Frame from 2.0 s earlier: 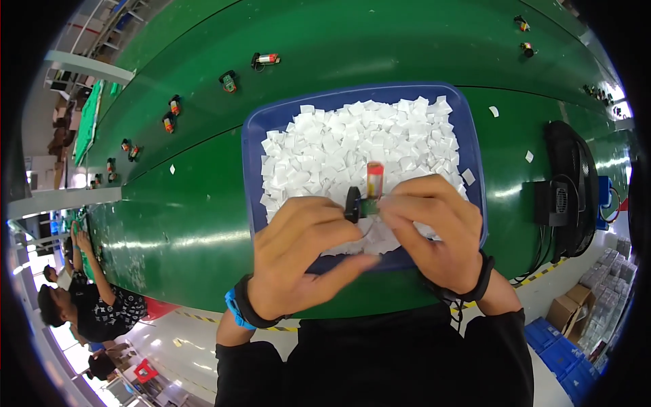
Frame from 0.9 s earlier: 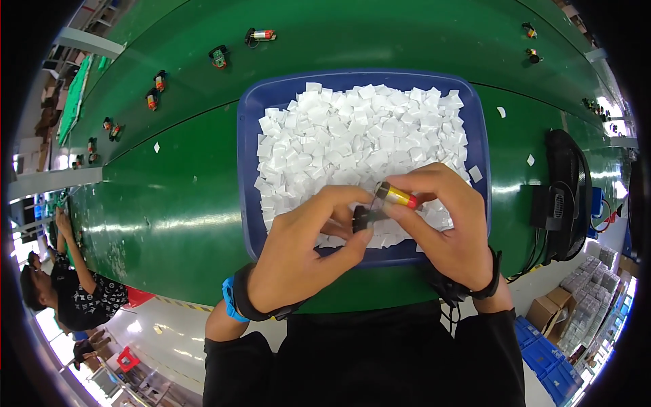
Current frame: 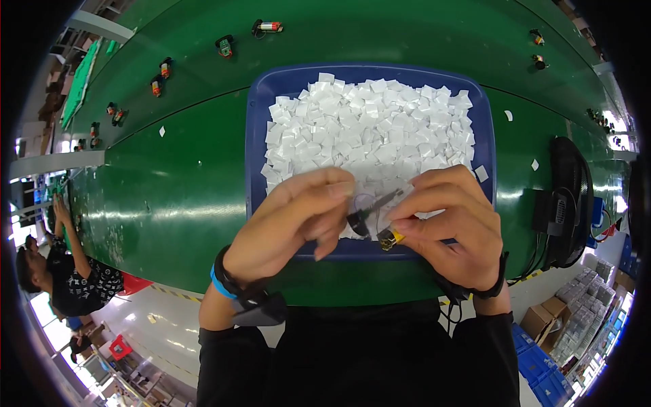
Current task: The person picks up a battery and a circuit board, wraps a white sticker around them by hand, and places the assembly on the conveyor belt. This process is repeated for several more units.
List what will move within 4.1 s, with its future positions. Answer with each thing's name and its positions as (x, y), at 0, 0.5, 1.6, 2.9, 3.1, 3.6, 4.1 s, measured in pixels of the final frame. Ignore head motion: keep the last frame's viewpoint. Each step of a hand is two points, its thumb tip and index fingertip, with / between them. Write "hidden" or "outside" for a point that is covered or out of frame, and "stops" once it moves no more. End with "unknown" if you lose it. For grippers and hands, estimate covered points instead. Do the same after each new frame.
red-tipped battery and circuit board assembly: (377, 220) (371, 216) (374, 216) (362, 193) (378, 201) stops
left hand: (338, 192)/(360, 196) (359, 232)/(371, 200) (369, 233)/(369, 187) (367, 214)/(364, 176) (365, 209)/(375, 180) (360, 211)/(375, 185) (365, 210)/(384, 184)
right hand: (393, 234)/(412, 234) (392, 235)/(388, 231) (390, 240)/(405, 209) (401, 223)/(419, 195) (400, 216)/(412, 191) (400, 205)/(409, 184) (402, 194)/(409, 180)

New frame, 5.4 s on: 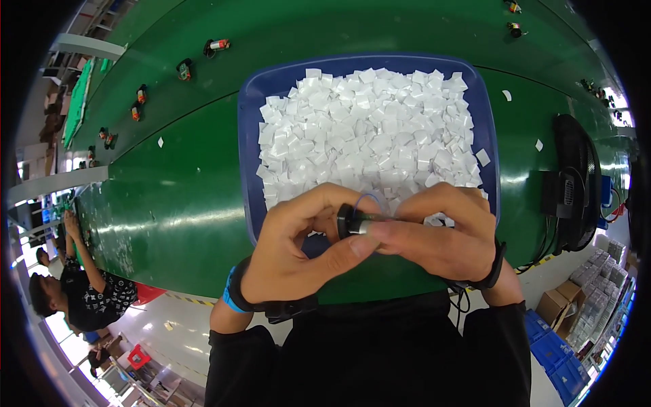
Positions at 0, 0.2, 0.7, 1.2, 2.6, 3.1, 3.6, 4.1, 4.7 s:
red-tipped battery and circuit board assembly: (363, 223) (366, 225) (360, 227) (386, 206) (368, 221) (367, 214) (374, 209) (377, 207) (381, 201)
left hand: (369, 243)/(369, 206) (377, 248)/(370, 208) (371, 249)/(359, 215) (382, 242)/(377, 184) (344, 224)/(356, 196) (353, 222)/(362, 189) (335, 212)/(375, 196) (339, 208)/(373, 192) (347, 204)/(366, 163)
right hand: (380, 244)/(374, 228) (380, 238)/(376, 225) (377, 234)/(380, 230) (388, 244)/(391, 196) (385, 241)/(376, 193) (379, 235)/(378, 181) (381, 235)/(380, 187) (387, 226)/(380, 183) (404, 211)/(388, 165)

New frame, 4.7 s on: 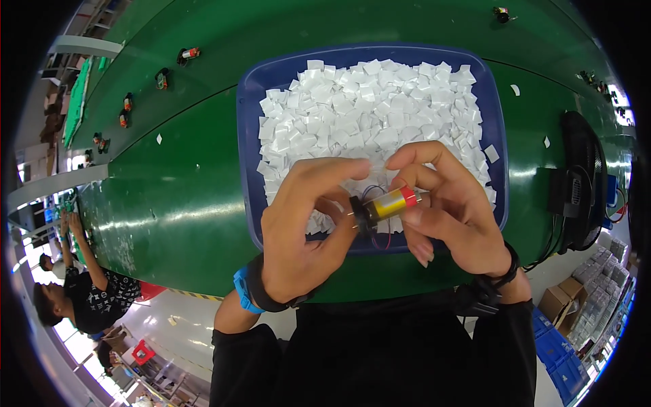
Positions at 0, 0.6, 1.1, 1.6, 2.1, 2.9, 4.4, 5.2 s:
red-tipped battery and circuit board assembly: (384, 207) (373, 211) (371, 225) (372, 235) (370, 208) (227, 46) stops
red-tipped battery and circuit board assembly: (503, 14) (503, 14) (503, 14) (503, 14) (503, 14) (503, 14) (385, 247) (371, 254)
small white square sticker: hidden hidden hidden hidden hidden hidden (393, 253) (453, 161)
left hand: (348, 207)/(369, 166) (357, 211)/(368, 194) (365, 245)/(375, 206) (371, 261)/(371, 213) (370, 231)/(369, 195) (197, 64)/(204, 57) (366, 262)/(369, 240) (354, 268)/(353, 247)
right hand: (409, 217)/(392, 166) (396, 239)/(397, 177) (393, 234)/(392, 207) (395, 257)/(388, 222) (395, 238)/(393, 184) (514, 27)/(514, 8) (391, 290)/(398, 286) (454, 198)/(464, 172)

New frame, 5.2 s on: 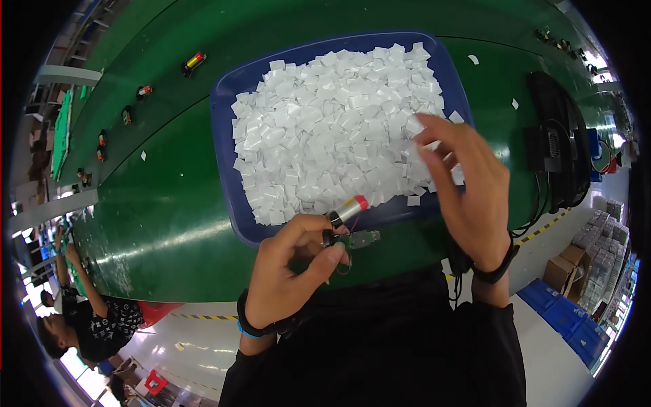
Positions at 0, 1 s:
red-tipped battery and circuit board assembly: (348, 224) (358, 261)
left hand: (338, 250)/(334, 228) (328, 241)/(361, 247)
right hand: (425, 162)/(428, 133) (378, 277)/(384, 269)

